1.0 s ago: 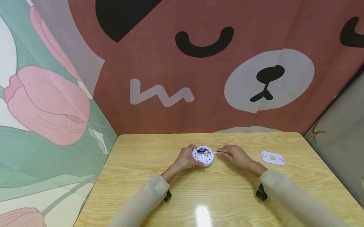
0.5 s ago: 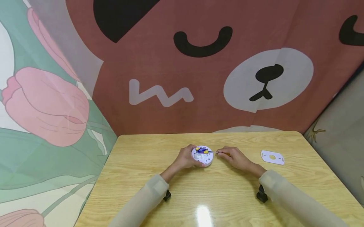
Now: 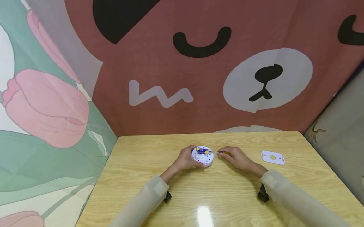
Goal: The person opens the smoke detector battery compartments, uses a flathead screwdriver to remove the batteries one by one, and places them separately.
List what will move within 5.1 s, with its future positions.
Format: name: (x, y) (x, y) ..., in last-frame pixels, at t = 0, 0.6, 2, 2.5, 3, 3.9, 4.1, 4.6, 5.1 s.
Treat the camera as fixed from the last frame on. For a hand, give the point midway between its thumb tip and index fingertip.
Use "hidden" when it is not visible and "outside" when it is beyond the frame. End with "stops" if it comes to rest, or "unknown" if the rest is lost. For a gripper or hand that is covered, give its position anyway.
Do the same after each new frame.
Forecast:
yellow-handled screwdriver: (222, 152) (223, 148) (224, 137) (226, 139) (226, 139) (226, 142) stops
right hand: (220, 154) (223, 148) (226, 139) (226, 140) (226, 140) (227, 138) (226, 139) (221, 140) (218, 143)

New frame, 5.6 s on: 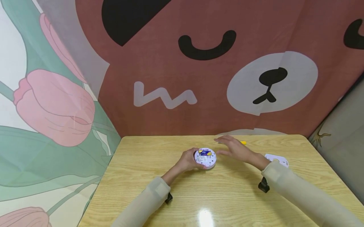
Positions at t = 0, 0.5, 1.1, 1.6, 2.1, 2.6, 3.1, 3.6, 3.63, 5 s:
blue and yellow battery: (206, 154) (206, 153) (206, 153) (207, 154) (207, 154) (207, 154) (208, 154) (209, 154) (209, 154) (214, 152)
right hand: (217, 147) (214, 150) (208, 153) (206, 154) (206, 155) (207, 155) (207, 155) (208, 155) (208, 156) (212, 154)

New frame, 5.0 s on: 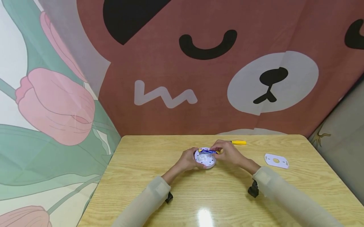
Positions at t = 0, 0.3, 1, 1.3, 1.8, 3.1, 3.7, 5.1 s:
blue and yellow battery: (214, 152) (217, 151) (224, 148) (229, 147) (236, 146) (253, 142) (256, 142) (256, 147)
right hand: (213, 154) (215, 153) (224, 150) (228, 149) (235, 148) (252, 144) (255, 144) (256, 149)

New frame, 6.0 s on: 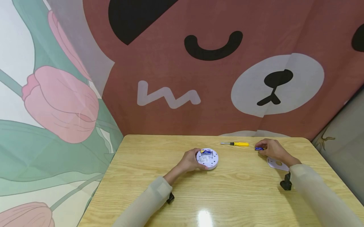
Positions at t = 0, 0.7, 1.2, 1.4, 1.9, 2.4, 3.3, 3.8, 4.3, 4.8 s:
right hand: (258, 150) (252, 144) (247, 143) (244, 142) (234, 144) (225, 146) (213, 149) (208, 151) (205, 152) (204, 152)

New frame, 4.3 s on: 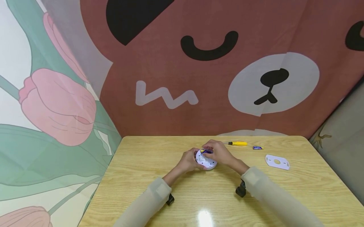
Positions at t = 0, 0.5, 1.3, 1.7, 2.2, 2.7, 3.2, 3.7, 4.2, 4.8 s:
blue and yellow battery: (206, 151) (206, 151) (206, 152) (208, 152) (212, 151) (218, 150) (225, 150) (232, 149) (239, 148) (244, 148)
right hand: (204, 152) (203, 152) (203, 154) (204, 154) (209, 152) (215, 152) (222, 151) (230, 150) (237, 149) (242, 150)

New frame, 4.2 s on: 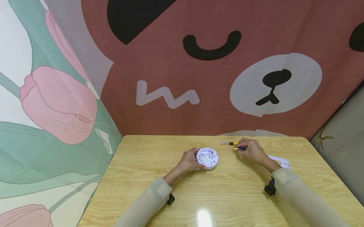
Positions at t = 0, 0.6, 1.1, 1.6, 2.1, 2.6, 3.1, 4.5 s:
right hand: (237, 150) (243, 150) (243, 151) (246, 150) (255, 148) (265, 151) (274, 159) (276, 164)

